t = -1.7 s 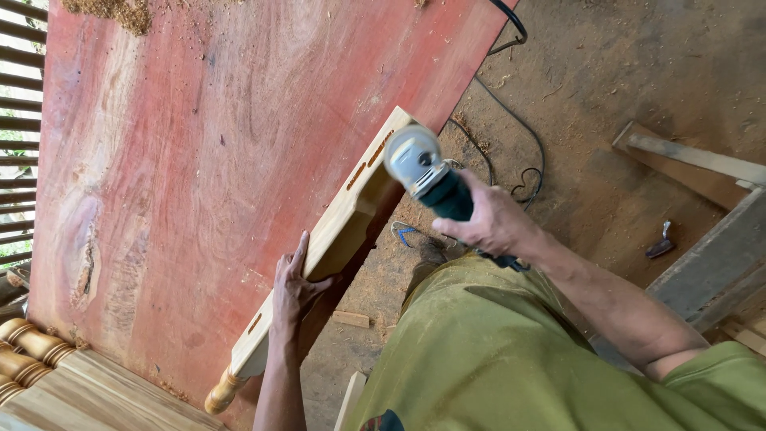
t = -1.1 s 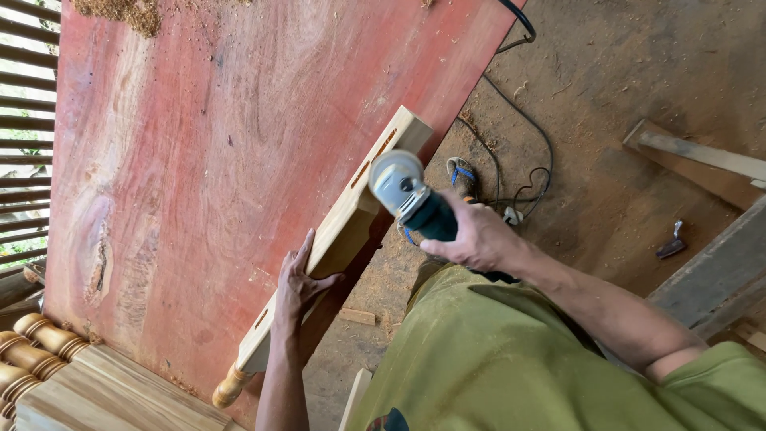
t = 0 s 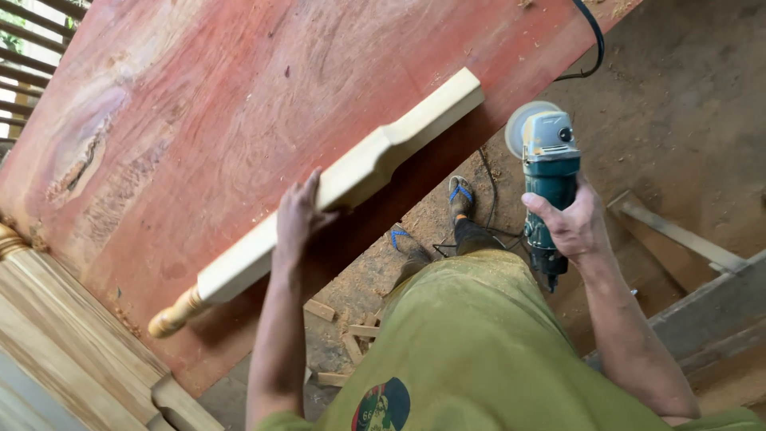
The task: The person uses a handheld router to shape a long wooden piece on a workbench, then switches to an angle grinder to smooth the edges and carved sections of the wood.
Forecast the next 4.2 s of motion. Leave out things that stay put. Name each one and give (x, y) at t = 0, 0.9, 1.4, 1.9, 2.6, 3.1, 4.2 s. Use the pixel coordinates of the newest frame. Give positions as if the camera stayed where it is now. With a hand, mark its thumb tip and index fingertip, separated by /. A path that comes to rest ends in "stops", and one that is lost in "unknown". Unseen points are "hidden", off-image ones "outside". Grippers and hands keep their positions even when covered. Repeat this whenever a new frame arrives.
teal angle grinder: (549, 180) (475, 276) (404, 282) (340, 278) (298, 289) (324, 262) (327, 264)
long wooden post with turned end: (332, 194) (296, 207) (287, 205) (332, 201) (334, 197) (337, 191) (347, 188)
left hand: (347, 214)/(317, 172) (230, 278)/(182, 275) (292, 258)/(244, 256) (268, 291)/(245, 289) (275, 289)/(251, 284) (271, 289)/(248, 283) (278, 291)/(252, 279)
right hand: (528, 197)/(544, 175) (454, 288)/(468, 269) (391, 299)/(403, 279) (327, 306)/(343, 274) (291, 314)/(306, 279) (313, 287)/(329, 256) (312, 286)/(333, 259)

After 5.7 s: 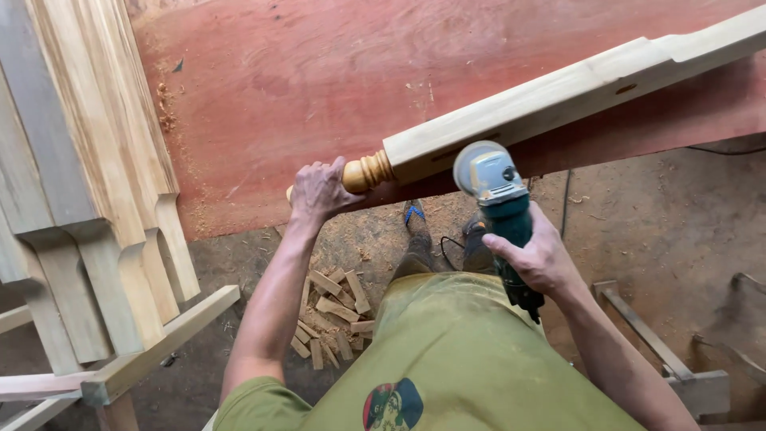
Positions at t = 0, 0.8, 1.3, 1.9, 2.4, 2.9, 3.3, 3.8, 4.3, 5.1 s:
teal angle grinder: (505, 213) (440, 218) (434, 219) (535, 185) (470, 193) (466, 191) (492, 183) (463, 189) (637, 152) outside
long wooden post with turned end: (539, 105) (538, 117) (538, 112) (543, 110) (532, 108) (529, 107) (529, 102) (529, 103) (538, 103) (642, 88)
left hand: (360, 198)/(336, 179) (350, 197)/(342, 180) (349, 197)/(342, 179) (349, 199)/(338, 179) (362, 198)/(334, 177) (359, 194)/(335, 175) (355, 192)/(334, 174) (364, 196)/(335, 176) (368, 192)/(334, 168) outside
right hand: (473, 237)/(493, 213) (427, 244)/(444, 212) (425, 246)/(440, 214) (504, 200)/(525, 185) (452, 214)/(470, 192) (450, 210)/(468, 186) (470, 203)/(490, 181) (452, 213)/(464, 187) (621, 170)/(622, 161) outside

